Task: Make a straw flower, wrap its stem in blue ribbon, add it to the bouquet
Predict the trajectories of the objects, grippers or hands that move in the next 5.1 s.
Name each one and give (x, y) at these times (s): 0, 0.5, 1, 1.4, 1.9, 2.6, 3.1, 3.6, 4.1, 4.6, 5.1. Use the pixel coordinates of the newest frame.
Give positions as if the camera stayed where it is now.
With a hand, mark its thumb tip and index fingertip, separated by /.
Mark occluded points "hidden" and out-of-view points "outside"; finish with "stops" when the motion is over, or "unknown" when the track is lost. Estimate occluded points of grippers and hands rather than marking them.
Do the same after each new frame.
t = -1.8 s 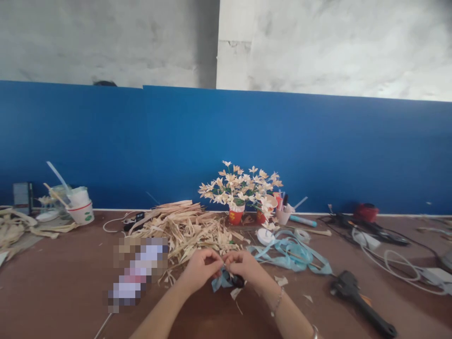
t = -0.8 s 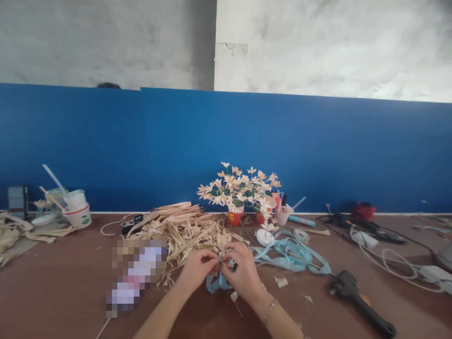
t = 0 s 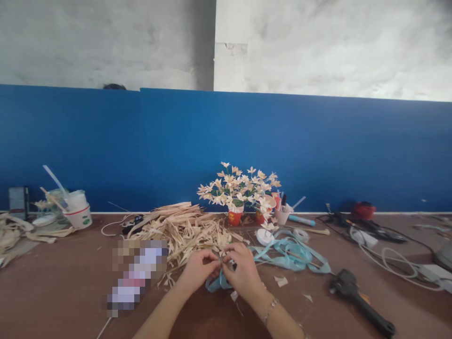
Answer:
small straw flower: hidden hidden hidden hidden hidden hidden (270, 226) (270, 226) (270, 226) (270, 225) (263, 235)
right hand: (227, 264)/(224, 267) (227, 263)/(223, 266) (223, 264)/(221, 269) (224, 264)/(223, 265) (225, 263)/(224, 267) (223, 266)/(221, 266) (224, 265)/(221, 268) (222, 268)/(219, 276) (264, 237)/(263, 235) (268, 236)/(266, 237) (252, 248)/(249, 250)

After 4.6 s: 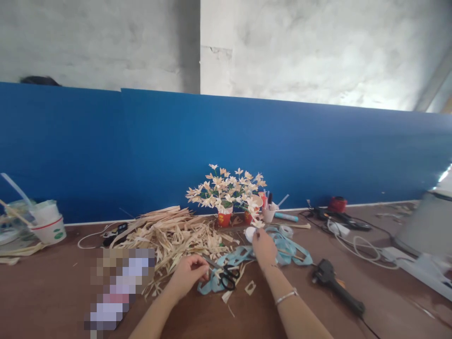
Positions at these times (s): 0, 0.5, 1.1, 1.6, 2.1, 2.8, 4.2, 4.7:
small straw flower: (258, 223) (251, 234) (238, 256) (226, 277) (232, 277) hidden (228, 288) (224, 271)
left hand: (210, 266)/(208, 270) (210, 266)/(207, 270) (210, 268)/(207, 271) (206, 265)/(205, 268) (207, 266)/(205, 269) (213, 272)/(211, 274) (217, 275)/(216, 273) (214, 266)/(212, 269)
right hand: (257, 235)/(254, 236) (241, 248)/(239, 249) (227, 263)/(226, 269) (224, 278)/(222, 288) (229, 266)/(224, 259) (216, 270)/(212, 272) (218, 278)/(217, 278) (219, 272)/(215, 267)

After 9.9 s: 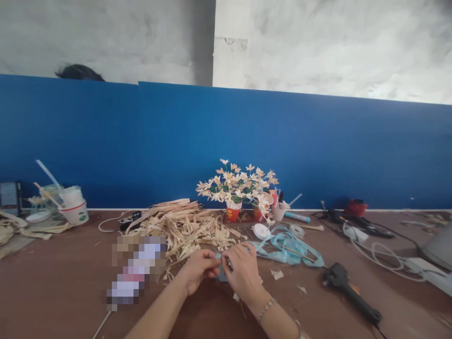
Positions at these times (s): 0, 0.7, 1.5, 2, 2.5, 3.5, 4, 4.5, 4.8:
thin wire flower stem: (214, 260) (216, 257) (232, 235) (228, 242) (217, 249) (215, 256) stops
right hand: (226, 256)/(224, 261) (227, 255)/(225, 259) (244, 241)/(238, 237) (237, 247)/(230, 244) (229, 251)/(224, 251) (224, 263)/(223, 261) (229, 255)/(226, 260) stops

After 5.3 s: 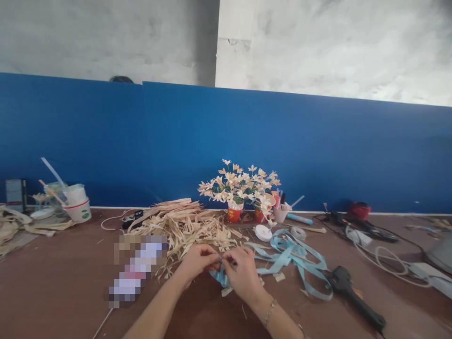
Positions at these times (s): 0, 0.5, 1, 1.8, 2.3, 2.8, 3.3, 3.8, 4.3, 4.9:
light blue ribbon: (285, 255) (286, 256) (286, 256) (278, 261) (277, 260) (276, 259) (286, 260) stops
small straw flower: hidden (231, 282) (233, 277) (236, 270) (236, 270) (235, 269) (235, 283) (234, 287) (233, 284) hidden
small straw flower: hidden hidden hidden (272, 223) (276, 224) (278, 219) (239, 257) (238, 270) (235, 275) hidden
right hand: (226, 260)/(223, 264) (222, 269)/(223, 269) (228, 265)/(225, 271) (269, 231)/(270, 233) (272, 232)/(273, 234) (272, 229)/(275, 229) (226, 257)/(224, 256) (228, 266)/(222, 259) (229, 261)/(226, 264) (229, 262)/(225, 267)

